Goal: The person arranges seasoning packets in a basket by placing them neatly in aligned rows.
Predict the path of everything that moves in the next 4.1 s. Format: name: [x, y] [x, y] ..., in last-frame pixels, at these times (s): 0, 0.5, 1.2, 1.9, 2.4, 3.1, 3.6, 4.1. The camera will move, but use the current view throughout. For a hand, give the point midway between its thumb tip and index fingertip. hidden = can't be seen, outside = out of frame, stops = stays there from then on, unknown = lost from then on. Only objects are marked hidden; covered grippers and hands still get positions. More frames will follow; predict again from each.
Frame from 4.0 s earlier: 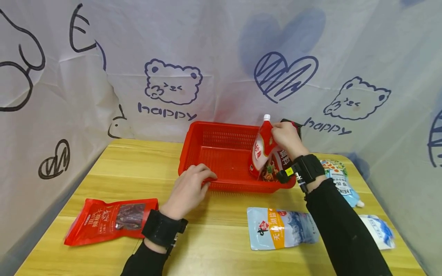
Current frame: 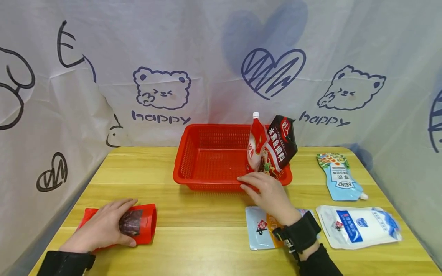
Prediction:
red dried chili packet: [117, 225] [119, 223] [141, 205] [180, 181] [205, 180] [206, 181] [210, 183] [212, 181]
left hand: [142, 217] [144, 216] [161, 200] [197, 178] [222, 177] [224, 178] [227, 181] [226, 176]
right hand: [237, 181] [237, 182] [237, 182] [237, 181] [240, 182] [246, 166] [237, 175] [243, 172]

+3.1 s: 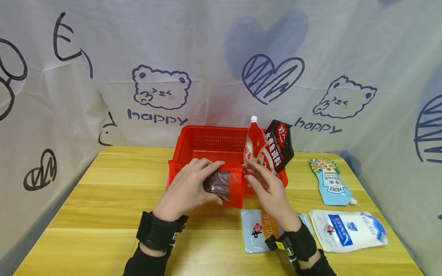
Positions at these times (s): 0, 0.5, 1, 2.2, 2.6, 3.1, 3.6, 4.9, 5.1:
red dried chili packet: [207, 182] [211, 185] [214, 183] [223, 174] [225, 180] [228, 190] [228, 190] [235, 165] [235, 165]
left hand: [222, 180] [225, 183] [225, 179] [203, 155] [209, 160] [217, 169] [219, 168] [226, 169] [226, 169]
right hand: [244, 169] [235, 178] [241, 175] [251, 169] [246, 171] [234, 186] [234, 186] [247, 171] [247, 171]

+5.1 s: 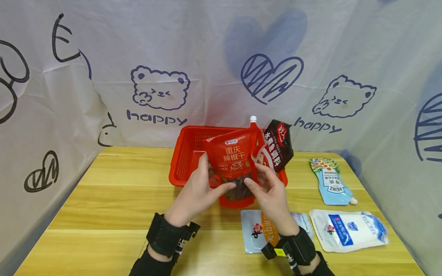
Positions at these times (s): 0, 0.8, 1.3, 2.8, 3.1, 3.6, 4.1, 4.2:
red dried chili packet: [234, 166] [237, 177] [240, 190] [240, 144] [235, 141] [235, 155] stops
left hand: [225, 169] [225, 174] [227, 186] [214, 167] [215, 180] [212, 183] stops
right hand: [246, 171] [258, 166] [250, 177] [257, 135] [243, 130] [237, 134] stops

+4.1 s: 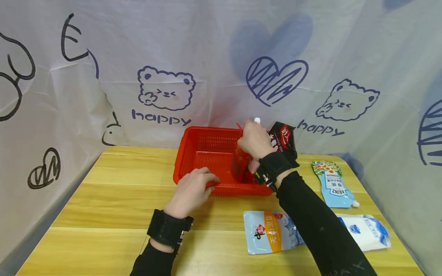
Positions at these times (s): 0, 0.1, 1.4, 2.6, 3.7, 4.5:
red dried chili packet: [240, 159] [239, 159] [246, 140] stops
light blue salt packet with orange stripe: [278, 232] [278, 232] [278, 232] [278, 232] [280, 233] [274, 222]
right hand: [242, 139] [242, 138] [246, 148] [268, 221] [272, 221] [271, 215]

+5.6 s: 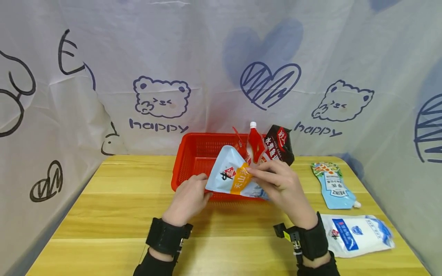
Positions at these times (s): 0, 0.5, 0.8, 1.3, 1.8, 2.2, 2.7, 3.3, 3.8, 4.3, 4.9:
light blue salt packet with orange stripe: [244, 178] [242, 176] [242, 176] [235, 176] [234, 175] [233, 176] [234, 179] [234, 182] [234, 174] [230, 172] [232, 177]
left hand: [211, 188] [218, 187] [229, 181] [227, 176] [224, 174] [222, 174] [223, 177] [223, 177] [225, 174] [228, 178] [227, 181]
right hand: [248, 175] [245, 173] [246, 173] [240, 174] [239, 171] [243, 167] [239, 171] [241, 173] [246, 166] [244, 166] [250, 161]

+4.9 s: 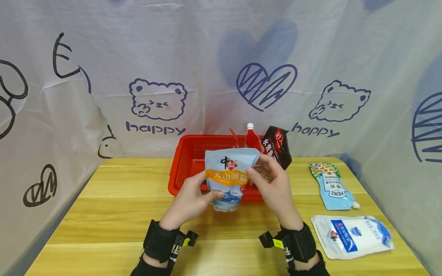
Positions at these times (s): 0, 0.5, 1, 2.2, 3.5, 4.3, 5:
light blue salt packet with orange stripe: [229, 179] [236, 199] [236, 202] [232, 151] [220, 157] [221, 164] [221, 164]
left hand: [224, 182] [227, 196] [227, 199] [210, 172] [209, 190] stops
right hand: [247, 162] [242, 176] [239, 182] [244, 127] [219, 139] [218, 149] [221, 149]

